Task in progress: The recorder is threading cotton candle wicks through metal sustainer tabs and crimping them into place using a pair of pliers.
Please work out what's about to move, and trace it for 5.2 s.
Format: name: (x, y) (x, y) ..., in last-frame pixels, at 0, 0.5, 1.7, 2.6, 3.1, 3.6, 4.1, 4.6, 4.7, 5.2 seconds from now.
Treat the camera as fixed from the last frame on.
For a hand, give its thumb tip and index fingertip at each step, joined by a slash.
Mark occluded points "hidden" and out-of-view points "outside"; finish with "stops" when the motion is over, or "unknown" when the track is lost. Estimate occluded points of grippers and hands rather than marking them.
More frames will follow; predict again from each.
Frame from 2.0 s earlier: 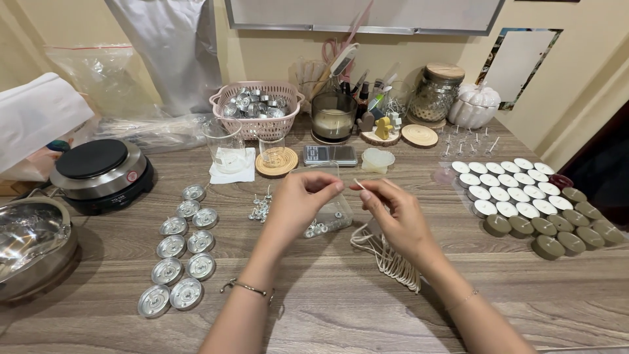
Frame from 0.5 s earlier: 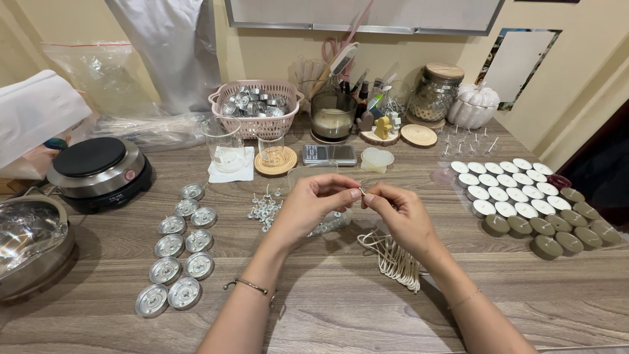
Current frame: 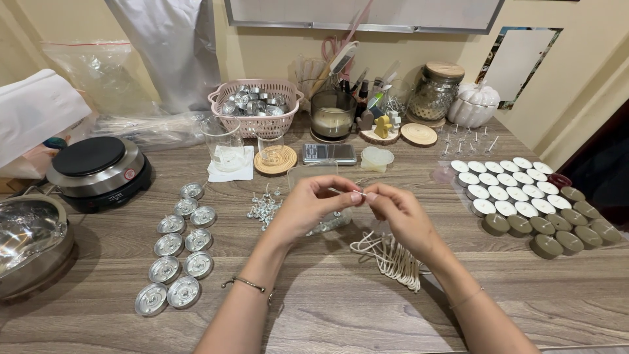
light blue pliers: hidden hidden (349, 207) (362, 205) (351, 201) (402, 190) (408, 208) (402, 206) stops
small metal sustainer tab: (362, 195) (363, 193) (342, 171) (347, 172) (345, 169) hidden hidden hidden hidden hidden
left hand: (357, 199)/(360, 194) (359, 198)/(361, 192) (339, 174)/(340, 172) (342, 175)/(343, 172) (340, 174)/(341, 169) (253, 183)/(246, 183) (252, 200)/(248, 197) (331, 209)/(336, 208) stops
right hand: (367, 199)/(360, 209) (366, 199)/(362, 202) (368, 224)/(353, 213) (361, 209)/(340, 208) (360, 210)/(342, 207) (400, 198)/(405, 184) (405, 218)/(410, 211) (396, 204)/(391, 204) (387, 204)/(385, 198) (380, 210)/(380, 209)

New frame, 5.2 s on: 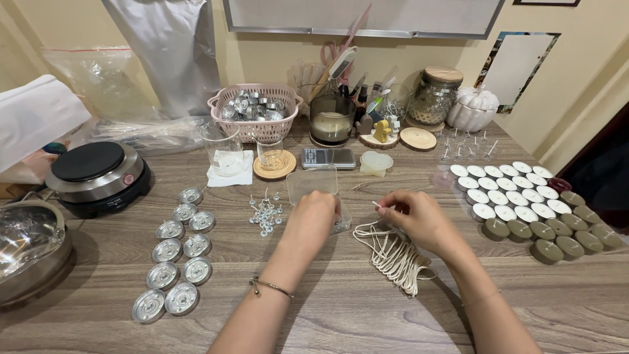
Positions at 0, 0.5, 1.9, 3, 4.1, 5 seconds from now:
light blue pliers: (400, 212) (400, 212) (400, 212) (400, 212) (398, 207) (353, 211)
small metal sustainer tab: hidden (356, 188) (361, 195) (363, 194) (338, 177) (343, 177)
left hand: (333, 212)/(335, 213) (350, 188)/(355, 186) (359, 201)/(363, 189) (359, 201)/(362, 187) (336, 183)/(339, 180) (338, 184)/(341, 178)
right hand: (379, 215)/(379, 214) (369, 199)/(369, 194) (368, 199)/(367, 194) (370, 197)/(367, 196) (404, 222)/(412, 211) (358, 218)/(341, 214)

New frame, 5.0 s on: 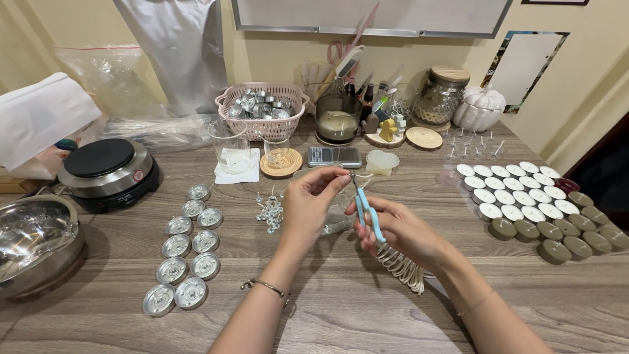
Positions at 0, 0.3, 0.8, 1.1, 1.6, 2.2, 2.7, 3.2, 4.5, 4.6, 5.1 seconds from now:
light blue pliers: (365, 206) (364, 206) (381, 196) (418, 184) (425, 211) (438, 216) stops
clear plastic hinged box: (336, 216) (336, 216) (336, 216) (336, 216) (336, 216) (355, 199) (353, 211) stops
small metal sustainer tab: (351, 174) (352, 174) (304, 160) hidden hidden hidden hidden hidden hidden hidden hidden
small metal sustainer tab: hidden hidden hidden hidden hidden hidden hidden (350, 193) (362, 186) stops
left hand: (346, 180)/(348, 175) (347, 180)/(348, 175) (304, 161)/(303, 160) (238, 198)/(237, 198) (272, 183)/(269, 180) (327, 208)/(328, 208) (329, 207)/(327, 205) (347, 195)/(346, 194) (359, 186)/(359, 177) (356, 184)/(357, 174) (361, 186)/(359, 176)
right hand: (365, 215)/(347, 211) (365, 217)/(346, 210) (374, 205)/(363, 186) (409, 195)/(420, 179) (421, 218)/(427, 219) (405, 227)/(402, 213) (392, 205)/(385, 201) (375, 204)/(373, 200) (372, 195)/(370, 193) (372, 194)/(370, 190) (369, 195)/(365, 193)

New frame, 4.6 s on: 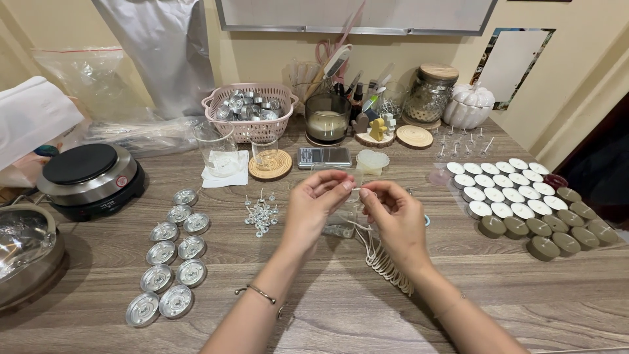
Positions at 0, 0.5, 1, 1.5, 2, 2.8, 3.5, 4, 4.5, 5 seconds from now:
light blue pliers: (426, 218) (426, 218) (426, 218) (410, 213) (403, 211) (341, 209) (352, 210) (399, 191) (398, 211) hidden
small metal sustainer tab: (352, 185) (354, 185) (357, 189) (356, 190) (341, 182) (332, 176) (338, 180) hidden hidden hidden
left hand: (346, 185)/(347, 175) (351, 187)/(350, 177) (355, 195)/(356, 182) (352, 196)/(354, 188) (337, 188)/(338, 183) (329, 179)/(330, 175) (334, 184)/(335, 179) (242, 185)/(238, 184) (233, 201)/(232, 197) (316, 201)/(314, 198)
right hand: (363, 194)/(361, 190) (359, 195)/(356, 193) (366, 192)/(361, 187) (367, 192)/(360, 188) (407, 227)/(421, 222) (353, 220)/(335, 219) (358, 215)/(339, 214) (399, 203)/(408, 191) (402, 218)/(400, 217) (357, 210)/(356, 196)

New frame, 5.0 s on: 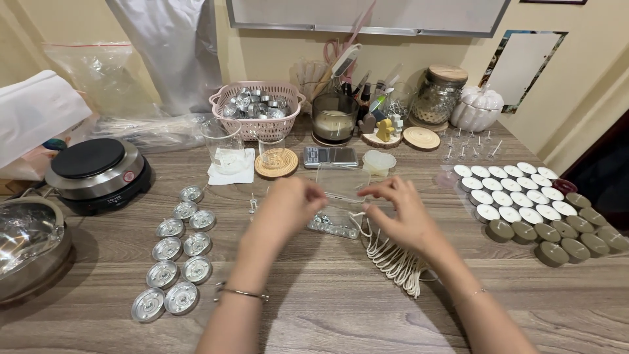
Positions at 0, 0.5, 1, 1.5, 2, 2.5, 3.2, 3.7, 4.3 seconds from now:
left hand: (322, 199)/(321, 196) (313, 205)/(316, 206) (334, 192)/(333, 193) (360, 188)/(368, 188) (363, 194)/(366, 188) (364, 195)/(367, 190) (366, 202)/(370, 194) (368, 205)/(368, 197) (365, 202)/(365, 196)
right hand: (364, 210)/(362, 195) (366, 206)/(354, 201) (378, 194)/(371, 193) (376, 192)/(373, 189) (375, 193)/(371, 178) (374, 201)/(374, 188) (375, 198)/(368, 198) (377, 198)/(372, 202) (369, 202)/(362, 196)

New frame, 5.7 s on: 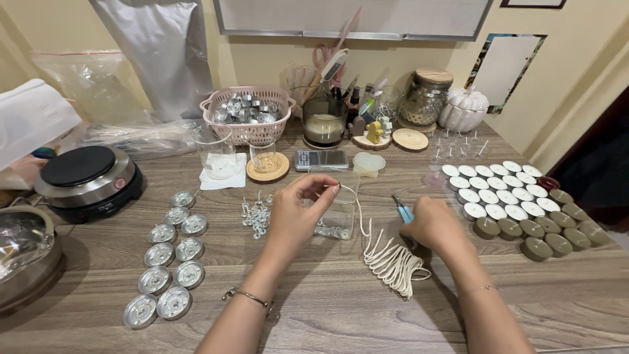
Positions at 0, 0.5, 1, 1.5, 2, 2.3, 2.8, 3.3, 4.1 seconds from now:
light blue pliers: (405, 212) (360, 211) (353, 210) (357, 211) (399, 200) (395, 215) (404, 217) (413, 219) hidden
small metal sustainer tab: (340, 185) (327, 174) (339, 180) (337, 179) hidden hidden hidden hidden hidden
left hand: (336, 191)/(337, 187) (323, 179)/(325, 174) (334, 185)/(336, 180) (332, 184)/(335, 181) (230, 222)/(230, 217) (239, 221)/(241, 218) (301, 213)/(299, 209) (312, 207)/(314, 211) (339, 190)/(343, 192)
right hand: (404, 233)/(417, 230) (359, 227)/(342, 220) (355, 221)/(337, 217) (358, 222)/(341, 214) (395, 217)/(405, 208) (393, 226)/(399, 222) (349, 219)/(349, 207) (346, 206)/(348, 202) (360, 202)/(359, 194)

